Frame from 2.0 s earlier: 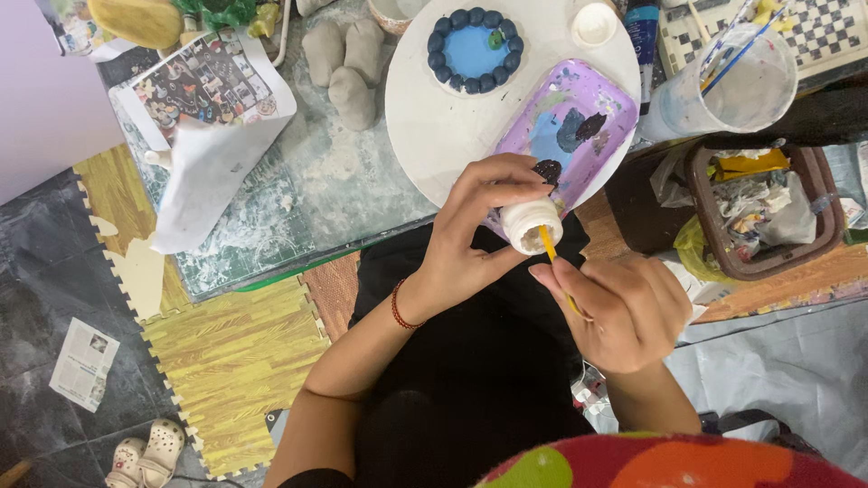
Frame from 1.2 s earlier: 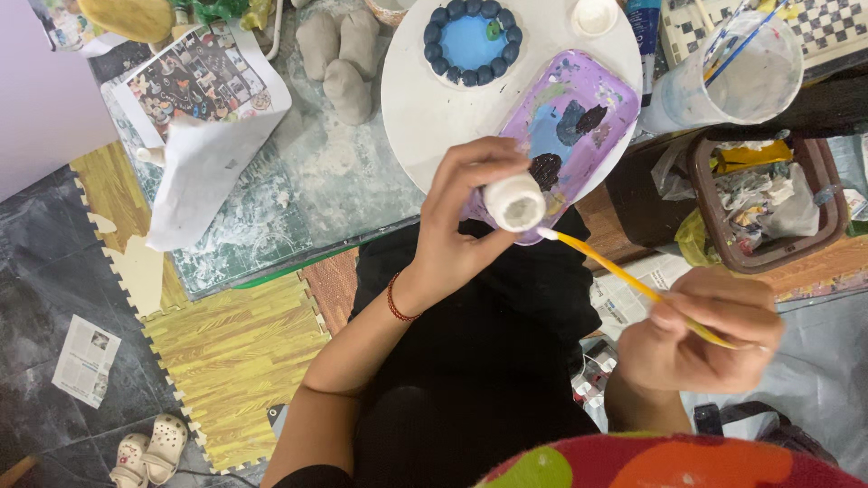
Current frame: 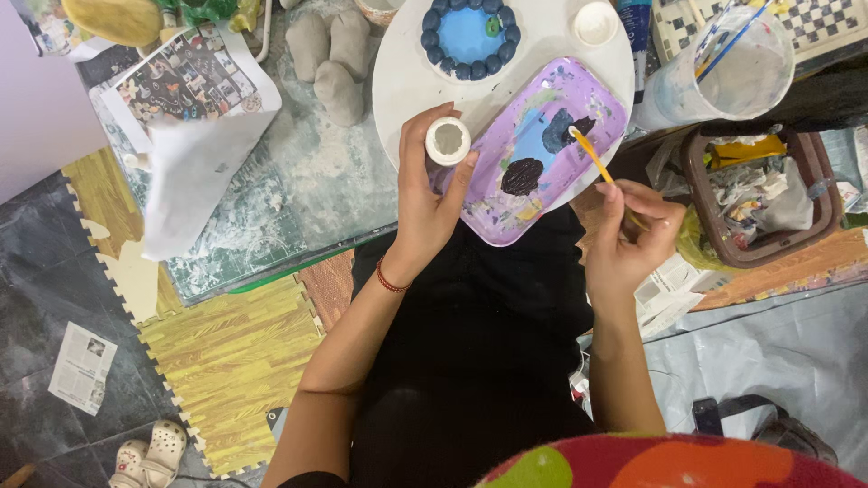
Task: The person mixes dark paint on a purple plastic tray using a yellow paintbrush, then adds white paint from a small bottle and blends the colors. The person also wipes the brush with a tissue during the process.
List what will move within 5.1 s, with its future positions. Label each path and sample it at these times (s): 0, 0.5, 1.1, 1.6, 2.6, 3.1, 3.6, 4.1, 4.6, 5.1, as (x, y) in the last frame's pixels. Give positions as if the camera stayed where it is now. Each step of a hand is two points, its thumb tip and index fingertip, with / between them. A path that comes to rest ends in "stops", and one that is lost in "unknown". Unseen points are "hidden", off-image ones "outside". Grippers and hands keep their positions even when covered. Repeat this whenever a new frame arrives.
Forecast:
small white paint bottle: (448, 142) (439, 129) (434, 123) (434, 121) (431, 117) (428, 116) (457, 160) (487, 184) stops
yellow plastic tool with white-painted tip: (606, 176) (605, 181) (599, 183) (597, 182) (599, 181) (602, 180) (628, 200) (527, 235) (518, 226) (522, 220)
purple plastic tray: (540, 150) (534, 152) (528, 154) (525, 154) (522, 154) (518, 157) stops
left hand: (476, 155)/(451, 114) (467, 145)/(439, 100) (463, 136)/(438, 89) (462, 132)/(436, 85) (459, 129)/(432, 82) (456, 130)/(431, 82) (471, 174)/(462, 131) (501, 201)/(500, 155) (504, 208)/(504, 159) (506, 207)/(506, 158)
right hand: (614, 183)/(634, 196) (612, 189)/(631, 197) (604, 189)/(623, 203) (599, 187)/(621, 199) (601, 183)/(621, 197) (606, 185)/(627, 198) (642, 231)/(656, 234) (522, 255)/(541, 250) (506, 232)/(527, 227) (515, 226)/(538, 224)

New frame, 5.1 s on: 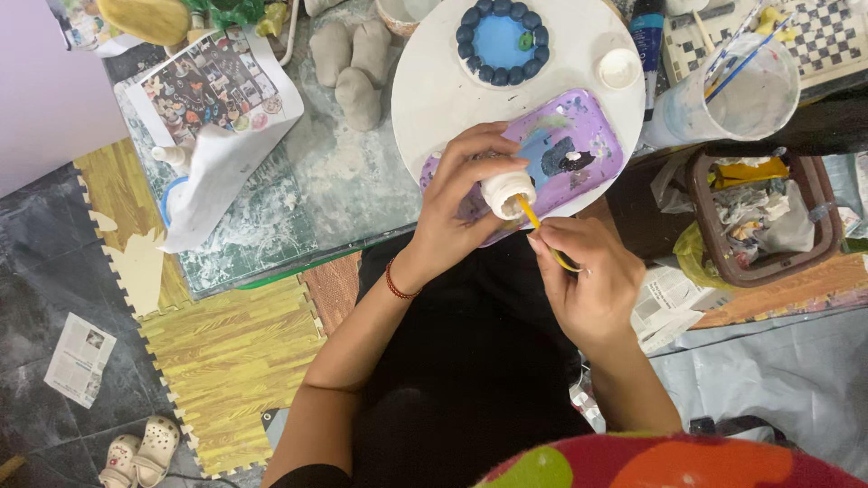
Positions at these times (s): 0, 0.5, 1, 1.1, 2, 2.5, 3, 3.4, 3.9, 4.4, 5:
small white paint bottle: (506, 192) (506, 183) (481, 162) (479, 160) (475, 163) (479, 162) (490, 170) (502, 181) (505, 181) (503, 178) (475, 156)
yellow plastic tool with white-painted tip: (538, 228) (580, 221) (642, 206) (621, 209) (600, 205) (606, 204) (627, 218) (547, 233) (544, 217) (581, 211) (612, 200)
left hand: (521, 216)/(525, 167) (514, 202)/(519, 157) (493, 176)/(486, 132) (493, 175)/(483, 132) (490, 178)/(479, 133) (493, 176)/(483, 132) (498, 187)/(499, 140) (509, 198)/(516, 153) (510, 200)/(523, 156) (505, 194)/(514, 151) (490, 173)/(481, 125)
right hand: (530, 234)/(554, 232) (608, 226)/(620, 234) (657, 219)/(670, 229) (630, 214)/(647, 224) (600, 209)/(621, 214) (610, 207)/(629, 211) (649, 235)/(663, 240) (547, 246)/(572, 251) (538, 216)/(565, 218) (614, 215)/(623, 225) (625, 201)/(641, 209)

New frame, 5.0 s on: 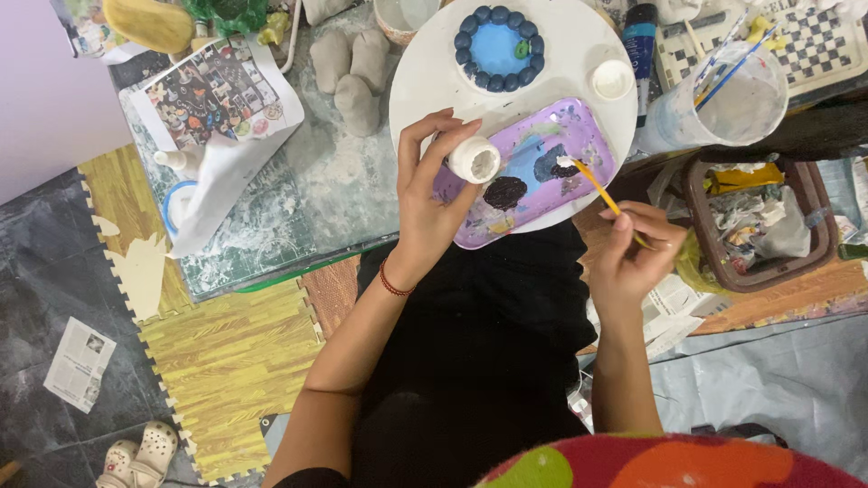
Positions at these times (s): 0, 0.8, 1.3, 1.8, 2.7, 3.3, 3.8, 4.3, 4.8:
small white paint bottle: (473, 160) (473, 163) (475, 164) (501, 179) (521, 199) (480, 170) stops
yellow plastic tool with white-painted tip: (610, 203) (603, 205) (600, 207) (637, 228) (566, 240) (612, 214) (592, 201) (596, 199) (599, 200)
left hand: (488, 176)/(479, 129) (485, 177)/(480, 129) (487, 178)/(480, 131) (502, 194)/(495, 154) (529, 211)/(518, 173) (489, 186)/(472, 147) stops
right hand: (623, 204)/(639, 212) (608, 206)/(627, 211) (607, 217)/(627, 221) (678, 245)/(687, 247) (564, 230)/(592, 238) (620, 221)/(646, 227) (591, 198)/(613, 207) (598, 197)/(617, 206) (599, 202)/(619, 214)

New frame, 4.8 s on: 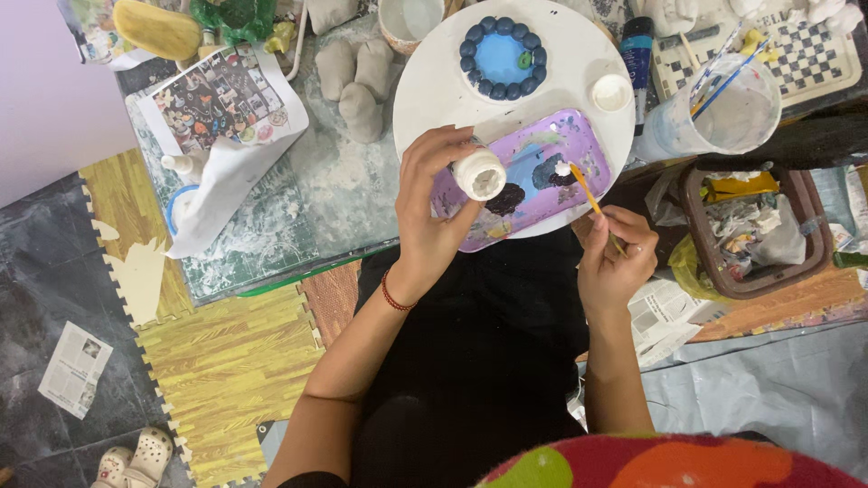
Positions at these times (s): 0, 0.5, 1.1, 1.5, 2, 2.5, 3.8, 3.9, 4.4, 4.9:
small white paint bottle: (479, 175) (466, 164) (447, 111) (450, 105) (480, 112) (499, 122) (528, 155) (528, 150) (459, 107) (473, 108)
white bottle cap: (612, 92) (612, 92) (612, 92) (612, 92) (612, 92) (636, 110) (556, 148) (555, 142) (460, 100) (474, 101)
yellow plastic tool with white-painted tip: (597, 207) (619, 208) (638, 173) (658, 143) (687, 112) (676, 90) (659, 104) (654, 87) (626, 126) (548, 213)
left hand: (486, 189)/(471, 151) (472, 187)/(454, 135) (464, 136)/(440, 80) (469, 131)/(442, 81) (497, 142)/(477, 90) (505, 153)/(501, 92) (536, 188)/(530, 127) (538, 179)/(527, 117) (475, 135)/(443, 80) (573, 230)/(587, 205)
right hand: (597, 210)/(616, 221) (638, 214)/(648, 227) (653, 184)/(681, 185) (696, 117)/(686, 126) (621, 114)/(659, 118) (610, 130)/(655, 94) (567, 162)/(623, 128) (566, 150)/(621, 123) (639, 148)/(648, 134) (572, 231)/(581, 218)

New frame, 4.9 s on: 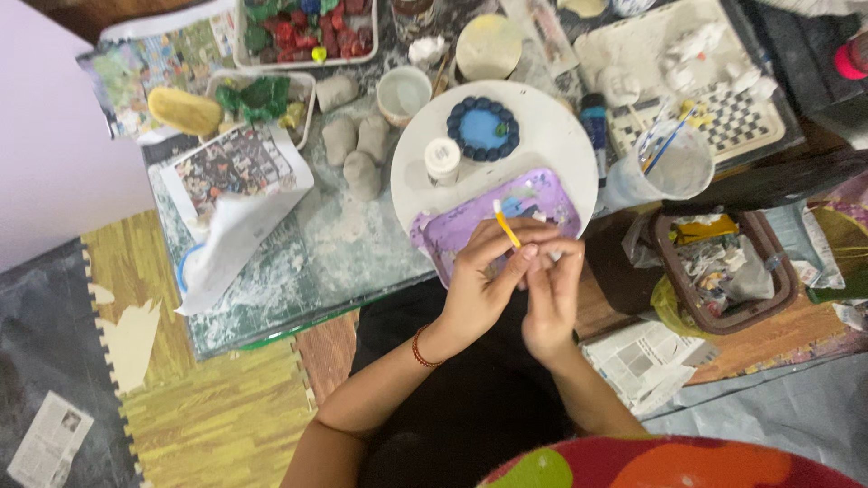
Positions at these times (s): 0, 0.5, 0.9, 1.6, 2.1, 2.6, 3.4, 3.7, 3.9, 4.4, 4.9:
yellow plastic tool with white-painted tip: (514, 240) (482, 201) (498, 209) (464, 202) (451, 211) (444, 206) (454, 207) stops
blue paintbrush: (665, 146) (665, 146) (676, 143) (758, 140) (766, 157) (679, 158) (688, 155) (742, 146) (703, 156) (665, 160) (665, 143)
left hand: (534, 251)/(543, 229) (492, 206)/(487, 235) (507, 218)/(499, 242) (500, 225)/(470, 235) (490, 224)/(460, 233) stops
right hand: (538, 256)/(545, 244) (693, 141)/(713, 123) (697, 136)/(707, 134) (811, 136)/(805, 149) (847, 179)/(825, 176) (689, 143)/(688, 156) (704, 141)/(699, 150) (807, 136)/(787, 149) (737, 139)/(730, 154) (674, 144)/(671, 150) (674, 152)/(680, 149)

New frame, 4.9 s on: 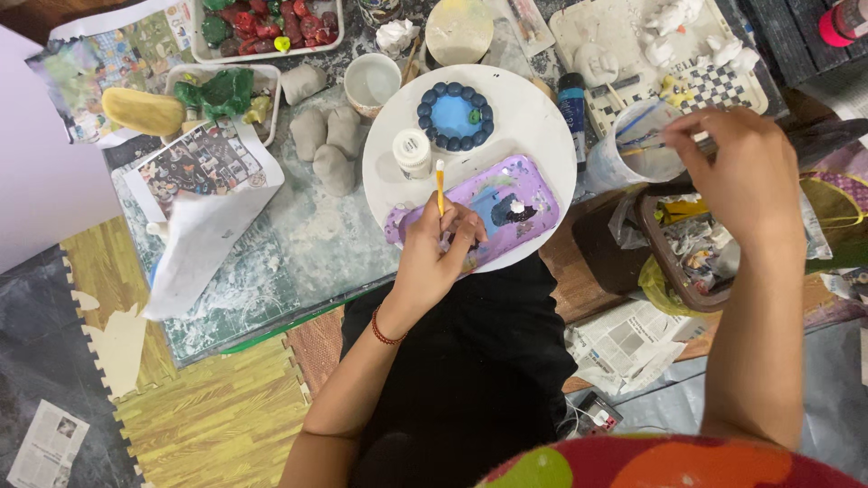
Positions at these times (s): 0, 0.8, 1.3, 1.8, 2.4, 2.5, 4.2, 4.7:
yellow plastic tool with white-painted tip: (441, 203) (432, 197) (429, 196) (416, 190) (316, 129) (341, 98) (392, 79) (392, 79)
yellow paintbrush with dark bristles: hidden hidden (731, 138) (700, 166) (707, 161) (705, 164) (649, 134) (634, 228)
crumpled white tissue: (396, 35) (396, 35) (396, 35) (396, 35) (396, 35) (396, 35) (402, 1) (604, 175)
left hand: (472, 215)/(448, 228) (464, 212)/(443, 223) (460, 210)/(439, 224) (417, 203)/(425, 223) (332, 153)/(326, 142) (353, 113)/(349, 107) outside (562, 183)/(551, 166)
right hand: (664, 138)/(670, 135) (655, 141)/(659, 147) (755, 142)/(765, 133) (725, 169)/(735, 167) (730, 176)/(729, 181) (725, 178)/(727, 184) (651, 159)/(666, 151) (628, 243)/(644, 226)

